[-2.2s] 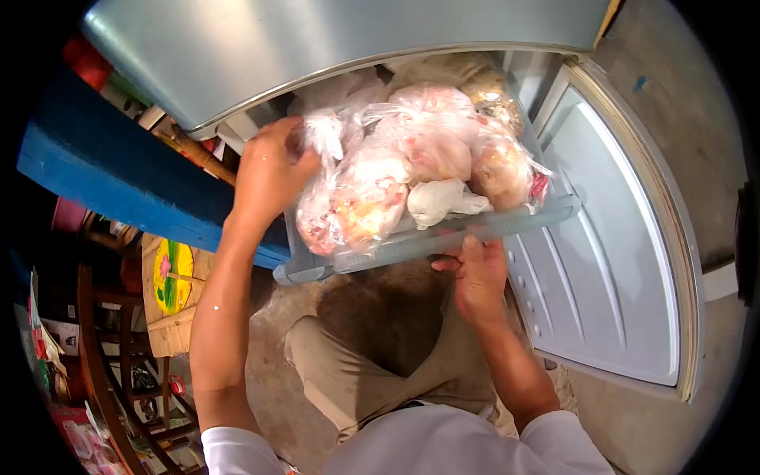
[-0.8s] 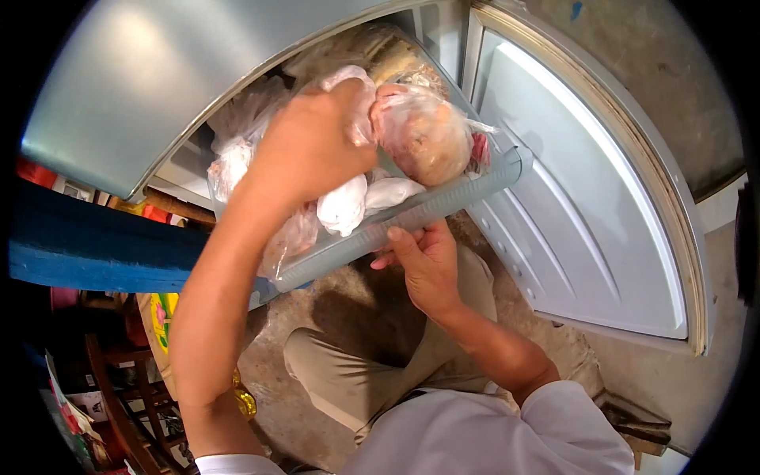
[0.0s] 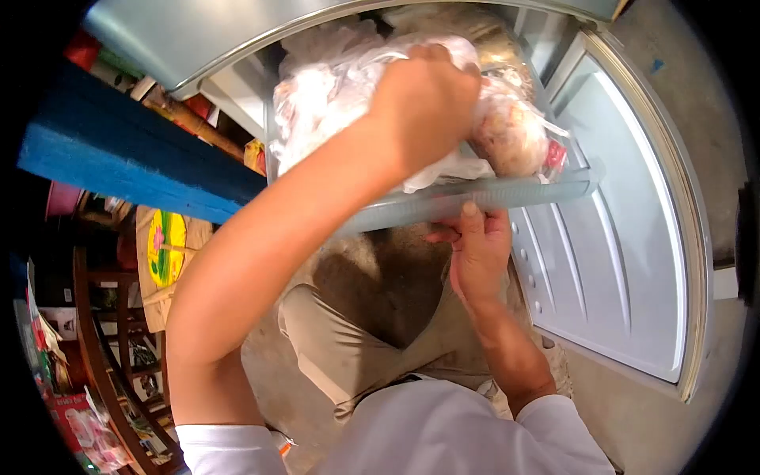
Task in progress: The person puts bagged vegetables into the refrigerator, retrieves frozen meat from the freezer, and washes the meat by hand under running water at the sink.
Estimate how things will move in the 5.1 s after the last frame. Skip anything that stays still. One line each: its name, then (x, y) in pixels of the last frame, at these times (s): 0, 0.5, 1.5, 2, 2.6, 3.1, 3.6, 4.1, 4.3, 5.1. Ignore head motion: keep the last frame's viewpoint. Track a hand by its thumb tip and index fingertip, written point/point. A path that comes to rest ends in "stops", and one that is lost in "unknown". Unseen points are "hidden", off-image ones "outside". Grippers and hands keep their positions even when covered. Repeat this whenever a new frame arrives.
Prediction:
translucent freezer drawer full of bagged meat: (416, 148) (409, 144) (411, 143) (389, 151) (451, 143) (443, 133) (445, 145) (464, 143) (457, 146) (395, 140)
large plastic bag of pink meat: (439, 65) (439, 82) stops
clear bag of yellowish-pink meat: (347, 107) (368, 144) (362, 145) (351, 157) (370, 178) stops
small white plastic bag: (449, 170) (449, 170) (449, 170) (449, 170) (449, 170) (449, 168) (448, 167) (445, 155) (452, 163) (446, 154)
left hand: (465, 112)/(462, 83) (368, 197)/(334, 179) (344, 161)/(334, 149) (288, 197)/(288, 168) (328, 184)/(340, 145) (447, 190)/(455, 173) (455, 146)/(456, 137) (455, 134)/(455, 133) (470, 161)/(464, 156) (433, 289)/(452, 256)
right hand: (468, 203)/(468, 187) (475, 202)/(472, 186) (474, 202)/(469, 187) (477, 202)/(473, 188) (474, 202)/(471, 186) (453, 211)/(450, 195) (464, 208)/(462, 192) (465, 208)/(464, 193) (453, 213)/(454, 200) (481, 190)/(474, 185)

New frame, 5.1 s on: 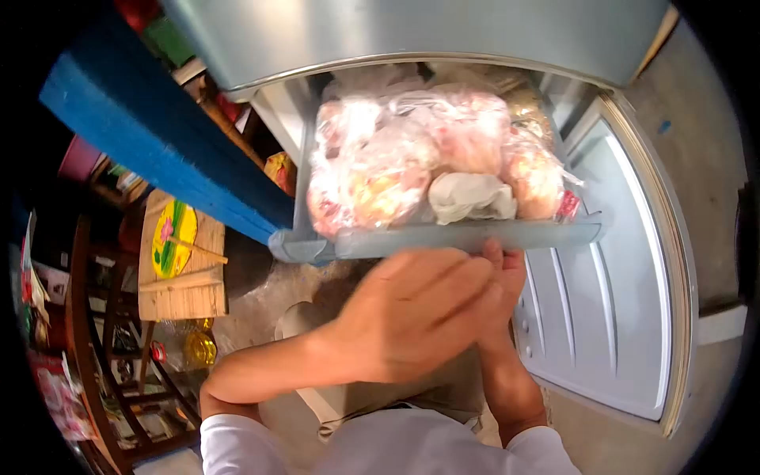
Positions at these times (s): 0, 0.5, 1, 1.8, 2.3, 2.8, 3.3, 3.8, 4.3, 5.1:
translucent freezer drawer full of bagged meat: (433, 178) (426, 121) (432, 83) (421, 83) (424, 88) (424, 81) stops
translucent freezer drawer with foil packs and bags: hidden hidden (414, 135) (414, 135) (414, 135) (424, 131) (416, 144) (431, 165) (434, 190) (443, 191)
green-printed plastic bag of meat: hidden hidden hidden hidden hidden hidden (372, 154) (372, 154) (372, 154) (394, 176)
left hand: (449, 317)/(473, 288) (278, 151)/(259, 128) (323, 100)/(270, 82) (313, 96)/(284, 89) (319, 91)/(292, 84) (319, 105)/(303, 92) (314, 106)/(303, 98) (320, 110)/(306, 104) (318, 105)/(303, 98) (385, 170)/(370, 146)
right hand: (498, 234)/(491, 228) (490, 115)/(483, 124) (468, 70)/(460, 78) (459, 73)/(450, 81) (461, 72)/(452, 78) (445, 108)/(438, 112) (441, 137)/(436, 148) (460, 191)/(460, 189) (450, 223)/(457, 215) (453, 222)/(459, 211)

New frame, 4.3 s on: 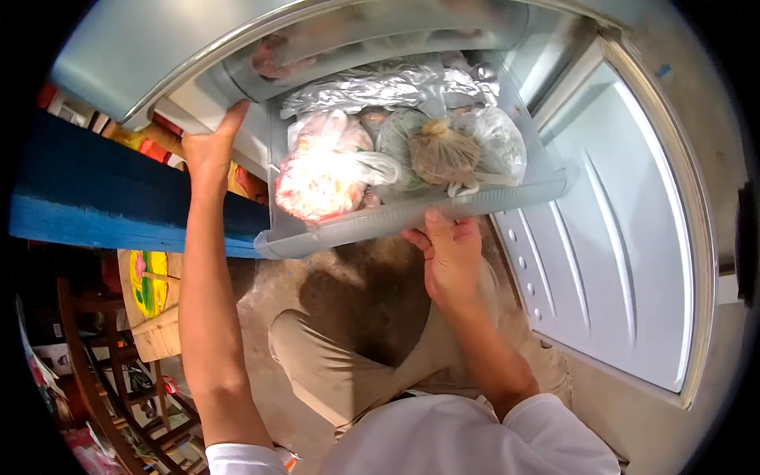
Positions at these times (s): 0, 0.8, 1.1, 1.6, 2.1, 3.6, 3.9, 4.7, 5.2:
translucent freezer drawer with foil packs and bags: (404, 166) (411, 166) (408, 163) (400, 153) (397, 158) (409, 148) stops
green-printed plastic bag of meat: (323, 172) (346, 169) (357, 164) (310, 154) (204, 197) (367, 298) (361, 288) (267, 176) (339, 150)
thin clear plastic bag: hidden hidden hidden hidden (327, 148) (315, 132) (311, 146) (403, 297) (405, 271)
slab of frozen pork: hidden hidden hidden hidden (327, 148) (316, 135) (321, 150) (403, 301) (405, 274)
left hand: (242, 104)/(226, 100) (338, 159)/(317, 132) (371, 193)/(330, 114) (326, 127)/(310, 114) (153, 180)/(195, 167) (319, 287)/(363, 249) (326, 283)/(361, 245) (283, 147)/(284, 136) (358, 178)/(302, 116)
right hand: (431, 208)/(438, 194) (435, 208)/(439, 190) (434, 207)/(436, 193) (432, 207)/(433, 196) (433, 205)/(435, 194) (321, 154)/(341, 113) (321, 135)/(322, 143) (425, 290)/(405, 262) (433, 266)/(410, 240)

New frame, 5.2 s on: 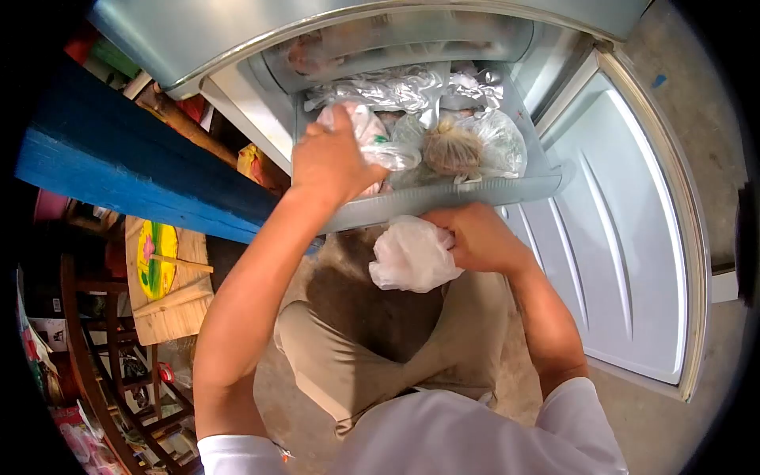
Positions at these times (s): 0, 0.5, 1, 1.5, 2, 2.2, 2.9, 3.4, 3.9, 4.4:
translucent freezer drawer with foil packs and bags: (418, 152) (418, 152) (418, 135) (405, 120) (414, 126) (414, 125) (393, 108) hidden hidden hidden
freezer door with white lining: (612, 226) (612, 226) (612, 226) (612, 226) (612, 226) (612, 226) (612, 226) (612, 226) (589, 240) (514, 221)
green-printed plastic bag of meat: (359, 142) (365, 161) (349, 115) (349, 115) (349, 115) (349, 115) hidden hidden hidden hidden
thin clear plastic bag: (413, 254) (416, 248) (431, 231) (415, 200) (422, 201) (431, 190) (394, 147) (432, 353) outside hidden
slab of frozen pork: (413, 258) (414, 250) (431, 233) (415, 203) (423, 203) (431, 191) (394, 149) (435, 363) outside hidden
left hand: (374, 170)/(327, 110) (375, 141)/(381, 123) (411, 183)/(427, 151) (405, 153)/(404, 129) (398, 170)/(371, 161) (386, 151)/(364, 137) (388, 155)/(369, 114) (441, 366)/(453, 324) outside unknown
right hand: (439, 253)/(419, 229) (436, 244)/(422, 220) (459, 205)/(437, 185) (443, 186)/(415, 163) (459, 192)/(436, 169) (456, 180)/(435, 160) (428, 144)/(414, 131) (500, 331)/(481, 269) (689, 289)/(684, 298) (524, 329)/(529, 318)

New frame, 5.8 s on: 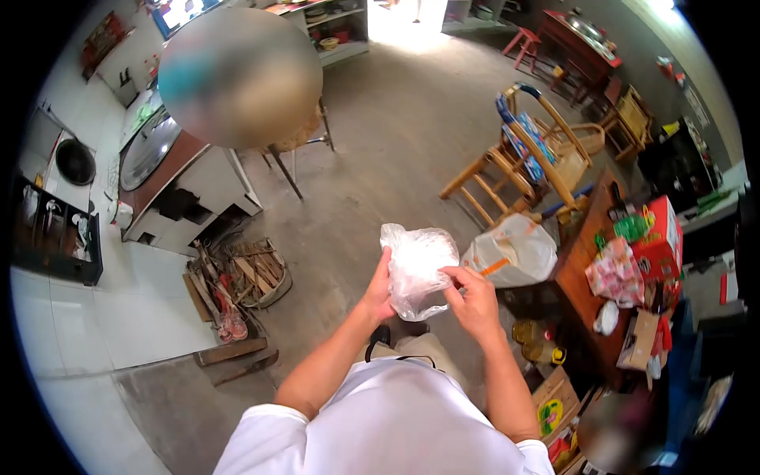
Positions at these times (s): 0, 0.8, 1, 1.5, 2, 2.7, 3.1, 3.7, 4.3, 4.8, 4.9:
thin clear plastic bag: (419, 271) (385, 87) (390, 52) (376, 27) (343, 13) (284, 12) (242, 22) (215, 51) (221, 41) stops
slab of frozen pork: (419, 267) (390, 106) (396, 78) (375, 32) (342, 20) (272, 12) (238, 16) (227, 19) (219, 28) stops
left hand: (381, 249)/(424, 252) (384, 107)/(383, 106) (383, 78)/(385, 79) (360, 30)/(368, 34) (329, 18)/(334, 21) (257, 16)/(263, 15) (221, 29)/(223, 30) (207, 47)/(208, 51) (217, 26)/(219, 28) stops
right hand: (446, 290)/(445, 273) (387, 9)/(384, 12) outside outside outside (276, 6)/(273, 10) (242, 12)/(240, 15) (230, 16)/(230, 18) (219, 18)/(224, 18) (212, 15)/(209, 15) (213, 16)/(211, 15)

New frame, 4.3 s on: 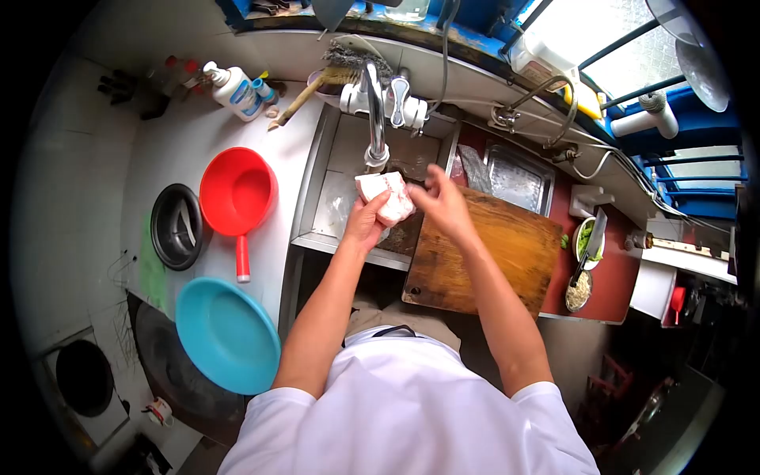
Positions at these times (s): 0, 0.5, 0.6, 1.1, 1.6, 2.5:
slab of frozen pork: (386, 197) (376, 193) (378, 189) (373, 193) (373, 171) (378, 174)
left hand: (386, 191)/(389, 180) (382, 191)/(382, 179) (384, 187)/(384, 177) (367, 175)/(377, 177) (363, 162)/(366, 166) (382, 197)/(375, 184)
right hand: (413, 175)/(434, 158) (407, 111)/(403, 84) (410, 112)/(408, 85) (377, 185)/(393, 168) (366, 172)/(367, 167) (402, 161)/(384, 174)

